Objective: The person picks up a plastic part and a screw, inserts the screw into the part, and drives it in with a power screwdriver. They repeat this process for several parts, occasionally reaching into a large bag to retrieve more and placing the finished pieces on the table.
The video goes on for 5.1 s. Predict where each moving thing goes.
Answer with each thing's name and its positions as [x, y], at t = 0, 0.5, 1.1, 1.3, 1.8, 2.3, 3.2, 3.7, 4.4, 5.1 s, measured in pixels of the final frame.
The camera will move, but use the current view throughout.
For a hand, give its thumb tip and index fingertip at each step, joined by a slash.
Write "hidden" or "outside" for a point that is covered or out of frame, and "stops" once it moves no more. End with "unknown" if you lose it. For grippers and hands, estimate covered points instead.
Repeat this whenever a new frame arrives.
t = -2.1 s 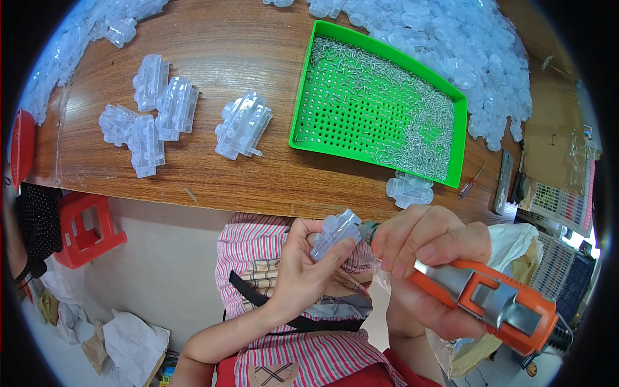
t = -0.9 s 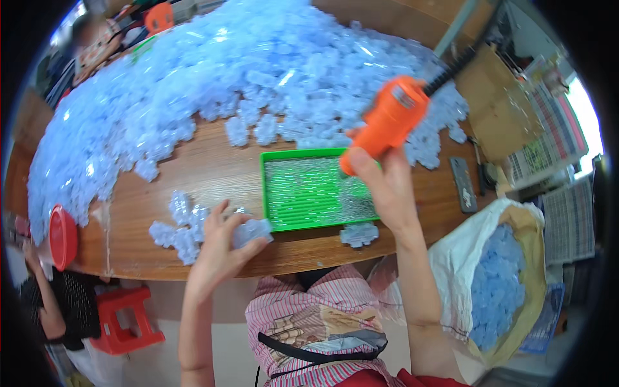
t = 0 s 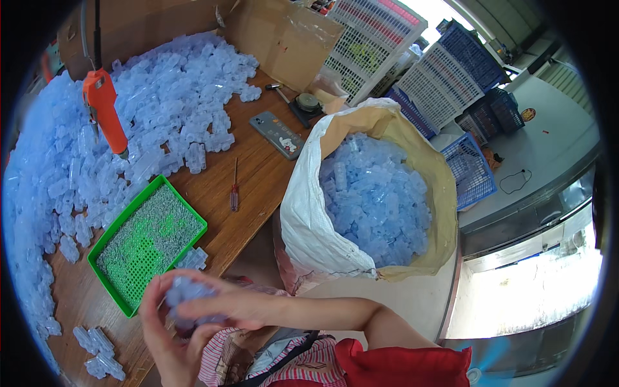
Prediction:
orange power screwdriver: [104, 111] [104, 111] [104, 111] [104, 111] [104, 111] [104, 111] [75, 239] [129, 316] [134, 328] [135, 318]
translucent plastic part: [193, 259] [193, 259] [193, 259] [193, 259] [184, 276] [186, 337] [210, 317] [212, 317] [212, 313] [203, 310]
right hand: [185, 310]/[166, 276] [385, 179]/[414, 156] [193, 289]/[209, 231] [190, 284]/[203, 242] [197, 294]/[187, 256] [100, 168]/[151, 94] [96, 240]/[84, 229] [156, 321]/[145, 300] [155, 339]/[148, 308] [165, 326]/[142, 301]

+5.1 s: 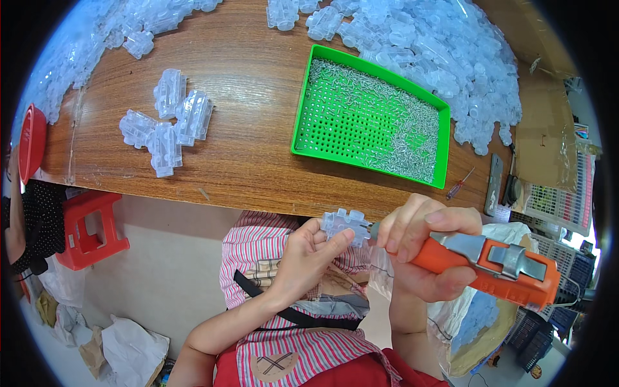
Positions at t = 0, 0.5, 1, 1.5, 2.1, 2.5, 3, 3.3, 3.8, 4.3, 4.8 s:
orange power screwdriver: [479, 263] [453, 265] [444, 263] [494, 262] [460, 254] [449, 267] [515, 169] [490, 98] [491, 24] stops
translucent plastic part: [345, 227] [343, 228] [341, 229] [323, 229] [332, 229] [336, 231] [335, 230] [340, 228] [365, 223] [390, 220] [385, 225]
left hand: [346, 233]/[346, 225] [348, 237]/[343, 229] [348, 235]/[345, 226] [330, 237]/[329, 225] [344, 235]/[342, 234] [343, 235]/[338, 232] [344, 244]/[346, 224] [350, 261]/[363, 216] [367, 247]/[392, 210] [372, 238]/[381, 194] [372, 233]/[378, 198]
right hand: [475, 295]/[432, 216] [430, 291]/[399, 226] [390, 286]/[372, 208] [494, 289]/[455, 208] [435, 264]/[397, 200] [399, 293]/[384, 216] [500, 169]/[481, 110] [477, 120]/[476, 88] [365, 268]/[405, 212] [425, 251]/[429, 207] [433, 232]/[410, 229]

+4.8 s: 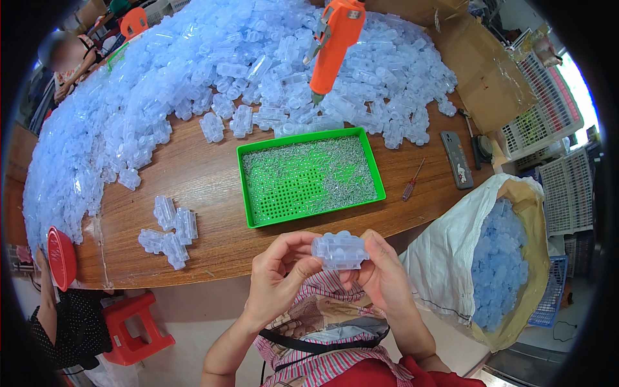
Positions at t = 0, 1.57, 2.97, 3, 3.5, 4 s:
translucent plastic part: [339, 251] [511, 252] hidden hidden hidden hidden
left hand: [317, 261]/[314, 235] outside outside outside outside outside
right hand: [374, 239]/[355, 245] [503, 274]/[521, 259] [510, 251]/[519, 239] [512, 247]/[521, 236] [474, 263]/[491, 242] [473, 264]/[481, 242]

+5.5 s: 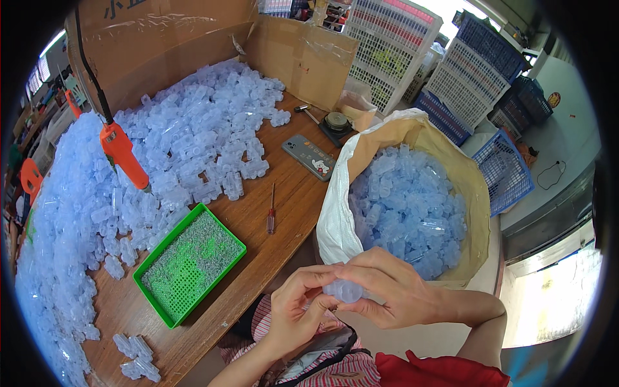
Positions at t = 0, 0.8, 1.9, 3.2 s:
translucent plastic part: [344, 287] [348, 267] [350, 276] hidden
left hand: [337, 295]/[333, 278] [330, 286]/[322, 269] [335, 292]/[318, 254] outside
right hand: [346, 307]/[341, 273] [371, 276]/[356, 242] [357, 292]/[356, 258] [293, 165]/[308, 143]

